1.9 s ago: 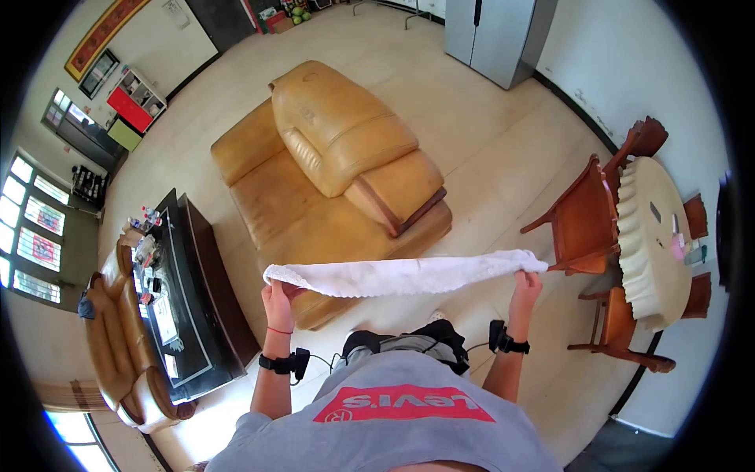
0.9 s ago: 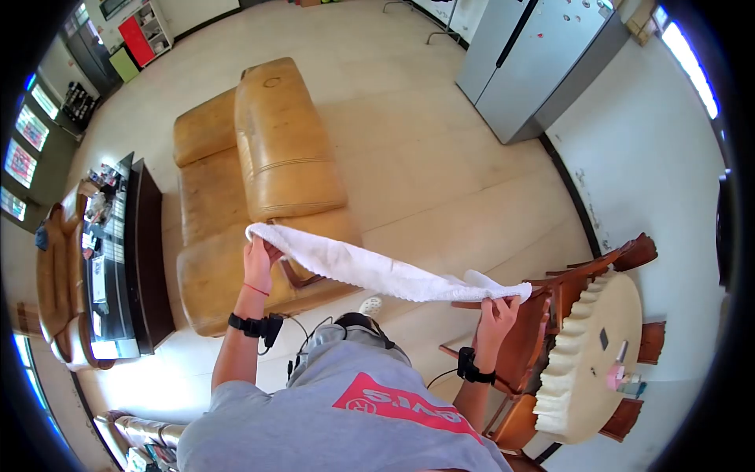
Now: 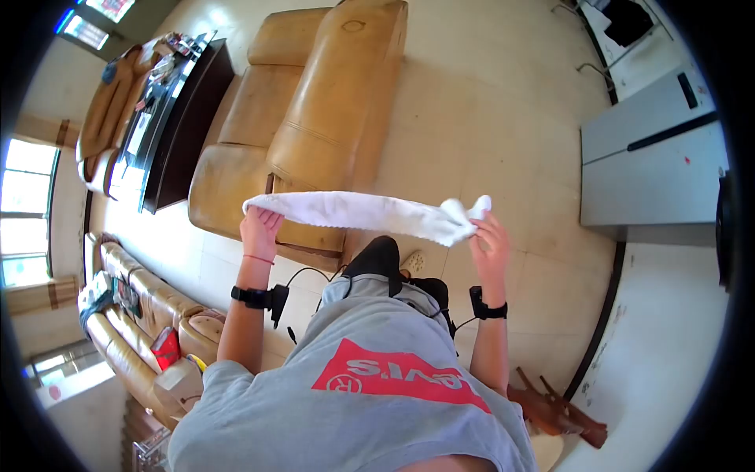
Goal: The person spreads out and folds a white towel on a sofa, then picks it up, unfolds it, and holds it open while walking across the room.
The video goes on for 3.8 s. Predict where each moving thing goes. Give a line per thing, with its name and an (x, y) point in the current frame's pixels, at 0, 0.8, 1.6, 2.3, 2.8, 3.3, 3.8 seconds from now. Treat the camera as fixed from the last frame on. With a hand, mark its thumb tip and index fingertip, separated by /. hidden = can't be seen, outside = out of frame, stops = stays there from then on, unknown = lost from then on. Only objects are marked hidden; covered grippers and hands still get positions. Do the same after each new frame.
white towel: (368, 212) (370, 121) (386, 61) (381, 24) (361, 10) (368, 12) (381, 4)
left hand: (251, 202)/(267, 200) (335, 117)/(317, 106) (343, 53)/(326, 50) (342, 58)/(332, 58) (342, 41)/(333, 47) (364, 23)/(359, 26) outside
right hand: (472, 241)/(472, 240) (446, 103)/(451, 109) (446, 45)/(451, 50) outside outside (377, 2)/(371, 0) outside/(388, 1)

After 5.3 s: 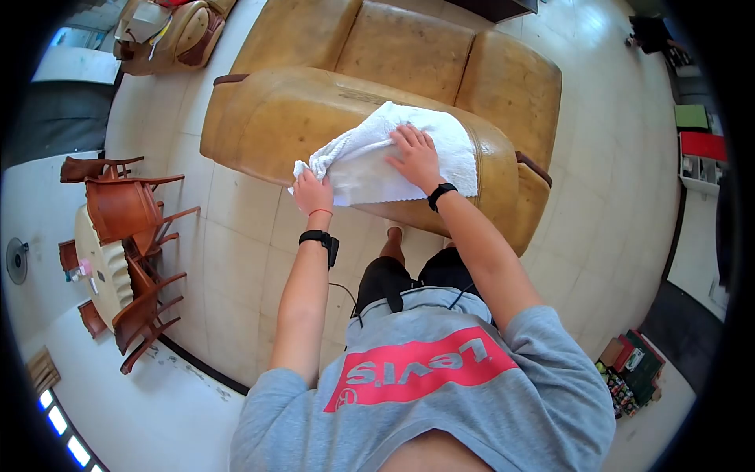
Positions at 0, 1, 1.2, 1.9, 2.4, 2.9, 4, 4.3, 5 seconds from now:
white towel: (380, 156) (507, 219) (502, 238) (429, 215) (409, 207) (408, 205) (407, 206) (408, 205) (393, 204)
left hand: (323, 174)/(313, 175) (504, 233)/(499, 224) (502, 239)/(500, 231) (393, 210)/(388, 204) (378, 203)/(367, 200) (379, 206)/(366, 194) (370, 193)/(367, 194) (371, 194)/(367, 195) (356, 194)/(354, 195)
right hand: (390, 156)/(395, 134) (515, 235)/(516, 237) (522, 258)/(523, 260) (468, 218)/(470, 225) (441, 215)/(448, 216) (441, 216)/(442, 216) (437, 214)/(451, 206) stops

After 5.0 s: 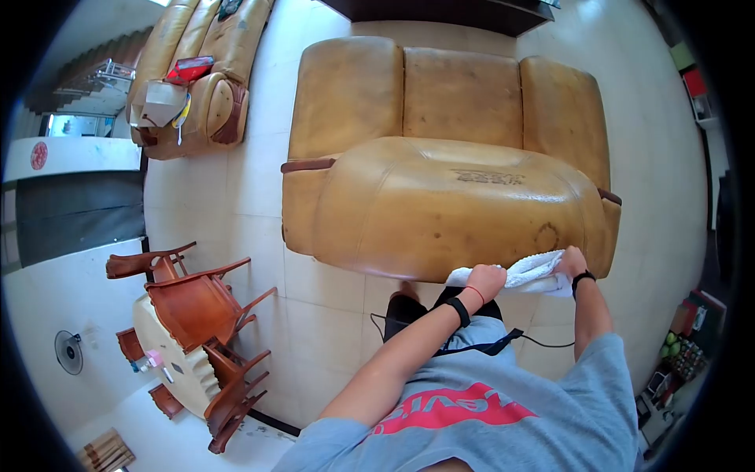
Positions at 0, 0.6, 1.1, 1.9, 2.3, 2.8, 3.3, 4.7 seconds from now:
white towel: (525, 275) (388, 268) (424, 277) (565, 348) (610, 306) (628, 251) (620, 207) (616, 236)
left hand: (499, 278)/(495, 278) (348, 278)/(346, 274) (375, 289)/(367, 280) (573, 341)/(571, 323) (613, 292)/(608, 283) (622, 236)/(616, 226) (617, 223)/(614, 218) (620, 248)/(616, 247)
right hand: (553, 274)/(564, 261) (429, 264)/(440, 262) (464, 291)/(468, 290) (556, 370)/(557, 370) (611, 335)/(607, 334) (639, 269)/(635, 268) (620, 213)/(622, 206) (615, 240)/(613, 238)

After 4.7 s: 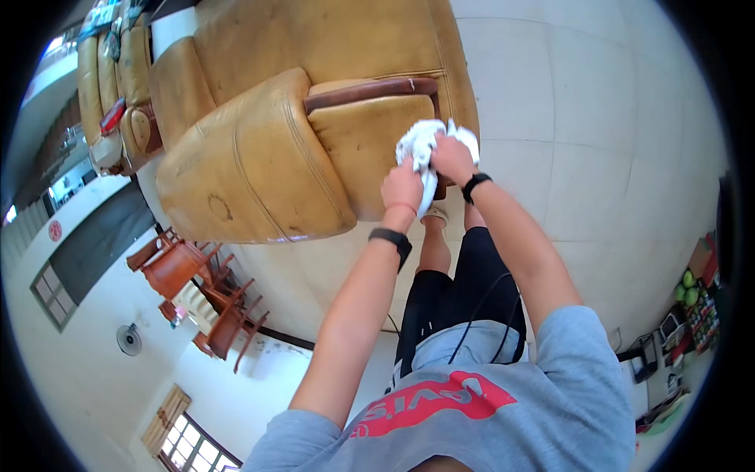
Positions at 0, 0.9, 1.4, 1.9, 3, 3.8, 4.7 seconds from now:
white towel: (425, 144) (377, 141) (380, 231) (337, 310) (214, 332) (184, 325) (138, 287)
left hand: (417, 171)/(413, 167) (376, 174)/(373, 161) (374, 259)/(376, 251) (320, 328)/(316, 321) (218, 360)/(213, 355) (186, 335)/(184, 336) (140, 302)/(141, 304)
right hand: (432, 150)/(437, 144) (382, 143)/(388, 135) (390, 236)/(398, 227) (363, 299)/(361, 287) (226, 322)/(219, 302) (187, 317)/(188, 313) (141, 272)/(138, 270)

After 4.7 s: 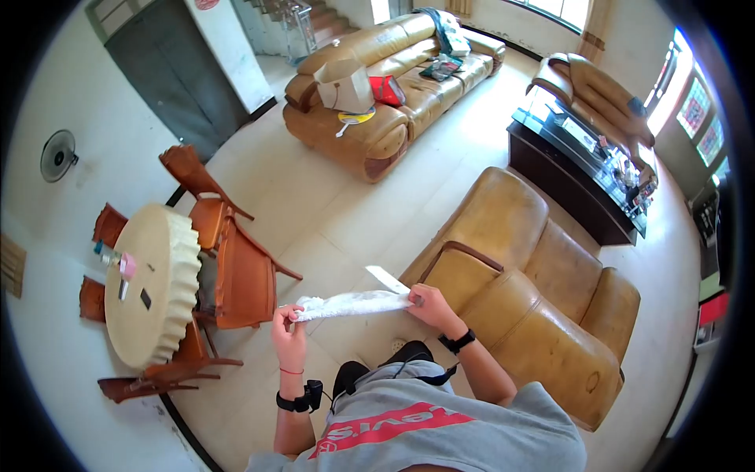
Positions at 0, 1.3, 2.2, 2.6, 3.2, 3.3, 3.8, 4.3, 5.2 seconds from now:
white towel: (354, 303) (373, 237) (304, 113) (327, 95) (361, 232) (371, 269) (411, 410) outside outside
left hand: (301, 314)/(294, 317) (320, 187)/(331, 199) (269, 121)/(274, 132) (301, 89)/(306, 91) (358, 184)/(361, 191) (370, 218)/(371, 227) (452, 343)/(444, 353) outside (609, 463)/(608, 459)
right hand: (410, 307)/(414, 300) (433, 281)/(441, 277) (336, 107)/(336, 103) (353, 101)/(365, 98) (385, 294)/(400, 287) (386, 332)/(404, 328) (354, 463)/(368, 463) outside outside

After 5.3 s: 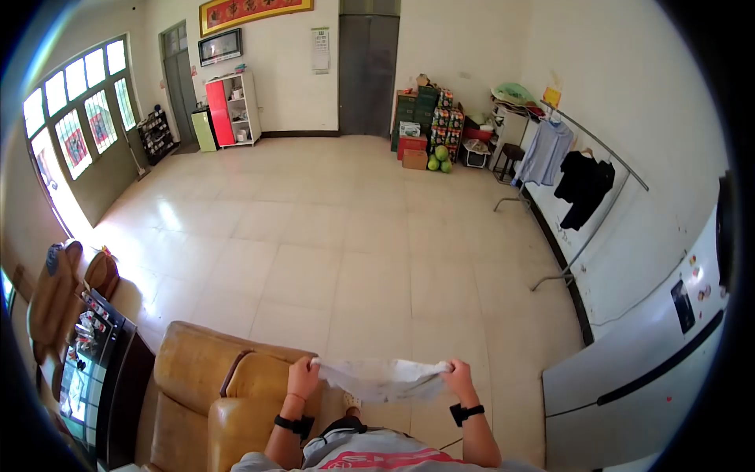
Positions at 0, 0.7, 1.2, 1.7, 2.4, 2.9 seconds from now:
white towel: (382, 378) (377, 229) (338, 120) (334, 147) (324, 89) (285, 88)
left hand: (316, 362)/(310, 368) (328, 206)/(326, 214) (291, 150)/(293, 149) (302, 143)/(303, 144) (296, 98)/(297, 98) (285, 86)/(285, 87)
right hand: (444, 369)/(449, 369) (428, 230)/(436, 229) (384, 132)/(386, 129) (368, 147)/(373, 147) (350, 93)/(351, 92) (331, 97)/(332, 98)

